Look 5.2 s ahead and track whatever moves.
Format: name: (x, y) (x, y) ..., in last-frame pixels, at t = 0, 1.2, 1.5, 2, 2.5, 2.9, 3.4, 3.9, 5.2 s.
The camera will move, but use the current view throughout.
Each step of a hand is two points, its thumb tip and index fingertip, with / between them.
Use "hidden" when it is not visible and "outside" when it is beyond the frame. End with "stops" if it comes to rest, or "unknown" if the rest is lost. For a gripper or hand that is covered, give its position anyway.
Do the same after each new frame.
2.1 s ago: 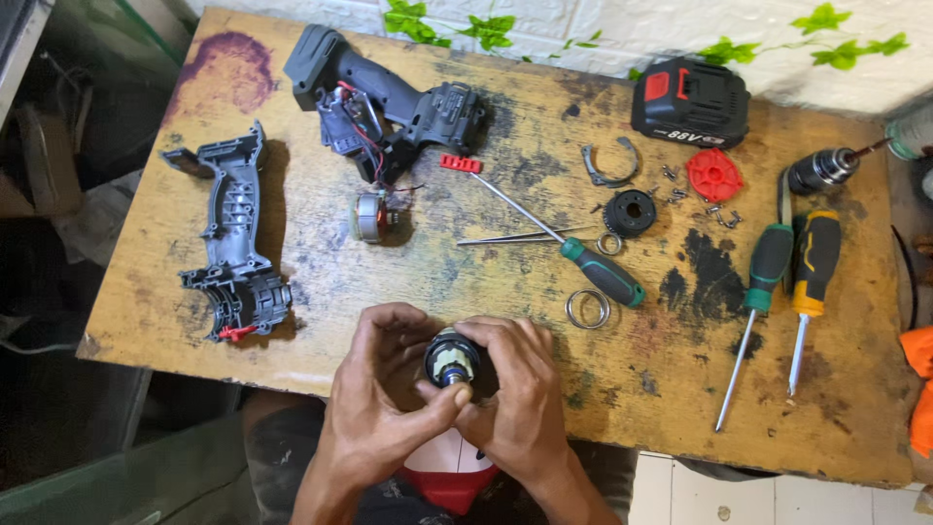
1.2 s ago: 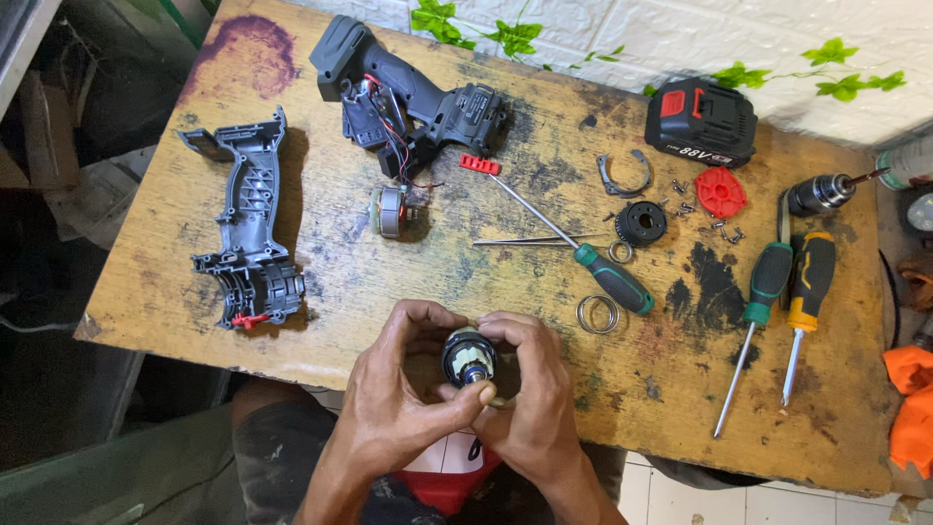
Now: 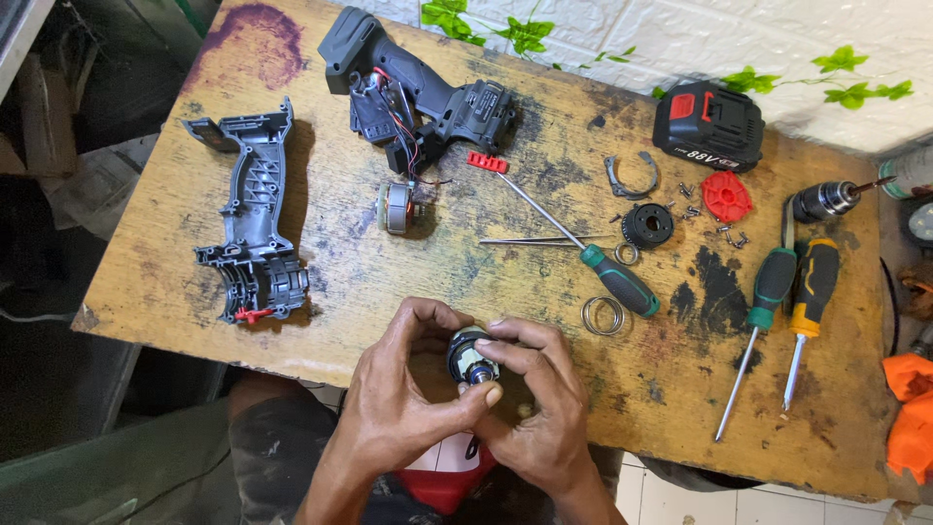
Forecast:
left hand: (492, 390)/(460, 331) (494, 396)/(459, 337) (493, 395)/(462, 337) (490, 393)/(459, 334) (497, 391)/(466, 328) (501, 403)/(470, 335) (483, 387)/(472, 319) (491, 381)/(475, 317) (485, 379)/(463, 308)
right hand: (467, 389)/(482, 348) (454, 389)/(487, 337) (453, 390)/(485, 336) (454, 389)/(483, 334) (471, 375)/(489, 331) (468, 384)/(492, 340) (437, 378)/(484, 318) (443, 373)/(486, 325) (440, 379)/(486, 317)

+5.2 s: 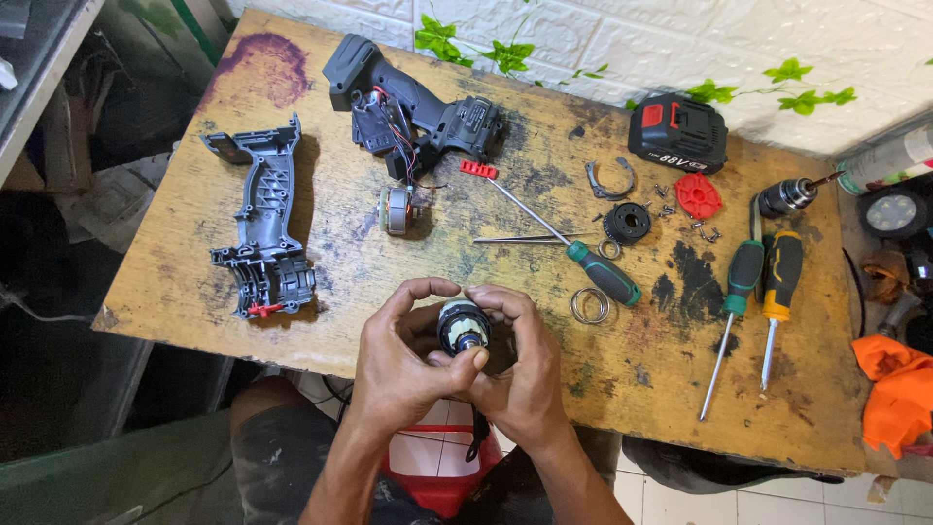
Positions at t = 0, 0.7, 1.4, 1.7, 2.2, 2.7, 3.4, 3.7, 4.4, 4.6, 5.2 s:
black and white drill gearbox assembly: (464, 327) (462, 329) (463, 328) (465, 324) (468, 323) (468, 310) (461, 323) (472, 322) (477, 314) (477, 309) (470, 303)
left hand: (479, 358)/(458, 297) (478, 356)/(461, 295) (479, 354)/(460, 297) (477, 347)/(461, 293) (475, 342)/(462, 292) (489, 313)/(464, 283) (490, 377)/(468, 286) (478, 342)/(472, 288) (485, 343)/(477, 293) (510, 347)/(477, 273) (496, 338)/(463, 282)
right hand: (439, 358)/(478, 301) (443, 352)/(467, 302) (443, 351)/(471, 300) (448, 350)/(474, 300) (455, 347)/(478, 294) (479, 331)/(484, 302) (480, 326)/(471, 331) (484, 331)/(485, 344) (484, 313)/(487, 326) (488, 318)/(488, 312) (484, 314)/(484, 305)

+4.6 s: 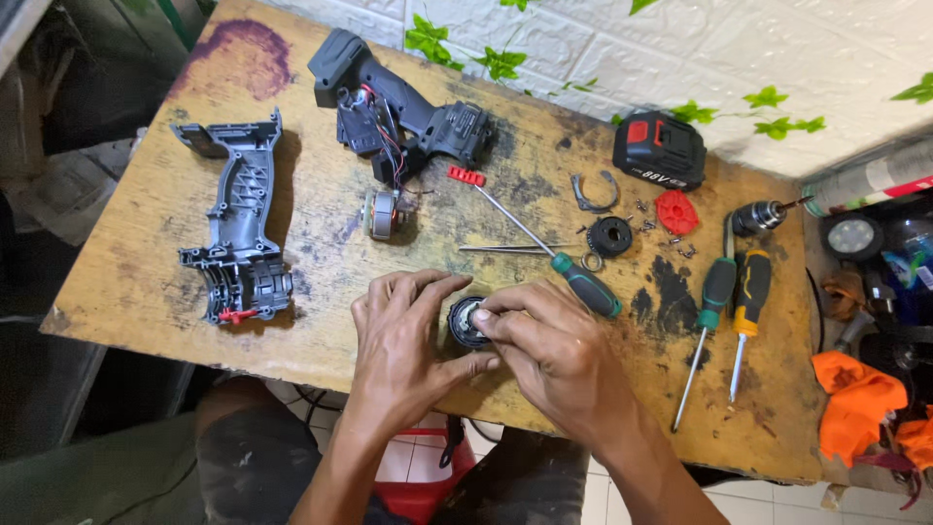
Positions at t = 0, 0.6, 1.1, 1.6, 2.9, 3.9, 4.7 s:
left hand: (500, 358)/(469, 282) (489, 351)/(455, 292) (473, 347)/(468, 336) (497, 353)/(456, 289) (489, 348)/(458, 295) (485, 346)/(457, 295) (483, 353)/(458, 300)

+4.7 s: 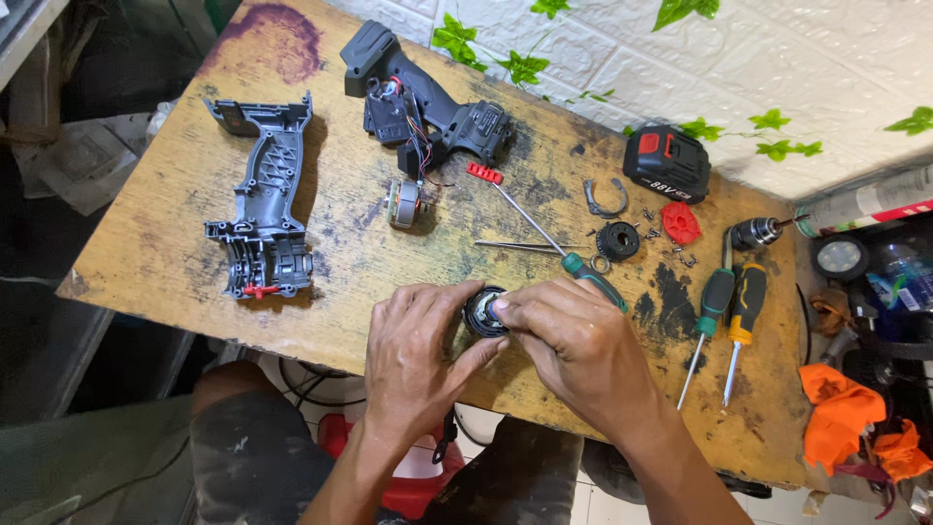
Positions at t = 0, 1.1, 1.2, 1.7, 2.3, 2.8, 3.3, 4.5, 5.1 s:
left hand: (504, 341)/(481, 290) (498, 340)/(492, 278) (496, 340)/(491, 278) (495, 338)/(486, 282) (482, 336)/(482, 286) (499, 343)/(468, 299) (505, 324)/(491, 323) (504, 330)/(493, 328) (511, 336)/(482, 320)

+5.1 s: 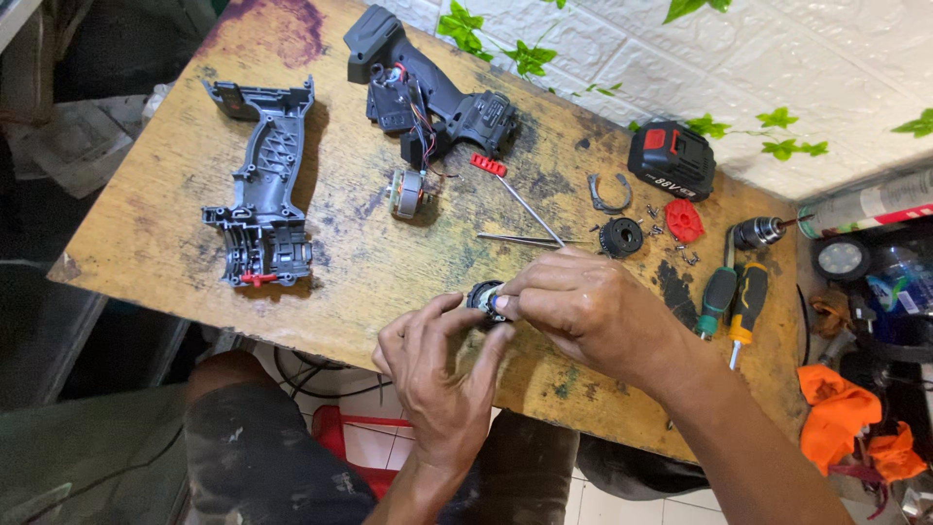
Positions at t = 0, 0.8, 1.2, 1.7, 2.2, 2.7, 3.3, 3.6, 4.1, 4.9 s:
left hand: (509, 330)/(479, 313) (506, 329)/(471, 276) (503, 330)/(492, 322) (505, 324)/(483, 291) (491, 332)/(486, 286) (502, 337)/(486, 275) (487, 338)/(474, 296) (481, 338)/(471, 298) (482, 330)/(454, 305) (455, 328)/(446, 284)
right hand: (511, 317)/(506, 309) (504, 306)/(503, 312) (501, 311)/(500, 308) (503, 306)/(510, 308) (516, 300)/(508, 306) (508, 310)/(522, 326) (509, 315)/(515, 330) (515, 325)/(516, 333) (497, 348)/(496, 303) (493, 322)/(496, 272)

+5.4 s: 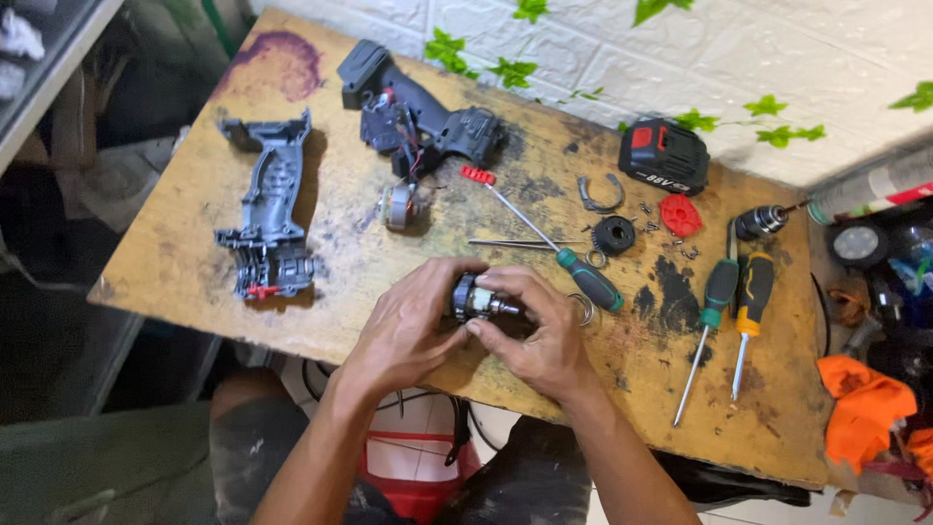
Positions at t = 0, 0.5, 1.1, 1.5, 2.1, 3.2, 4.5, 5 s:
left hand: (480, 326)/(485, 261) (492, 330)/(483, 260) (482, 320)/(474, 265) (486, 323)/(480, 266) (499, 282)/(512, 270) (523, 312)/(473, 241) (481, 325)/(475, 253) (483, 319)/(480, 264)
right hand: (471, 323)/(481, 282) (483, 315)/(491, 277) (486, 318)/(488, 273) (475, 318)/(485, 281) (493, 313)/(499, 277) (484, 315)/(496, 280) (485, 320)/(491, 272) (492, 306)/(500, 264)

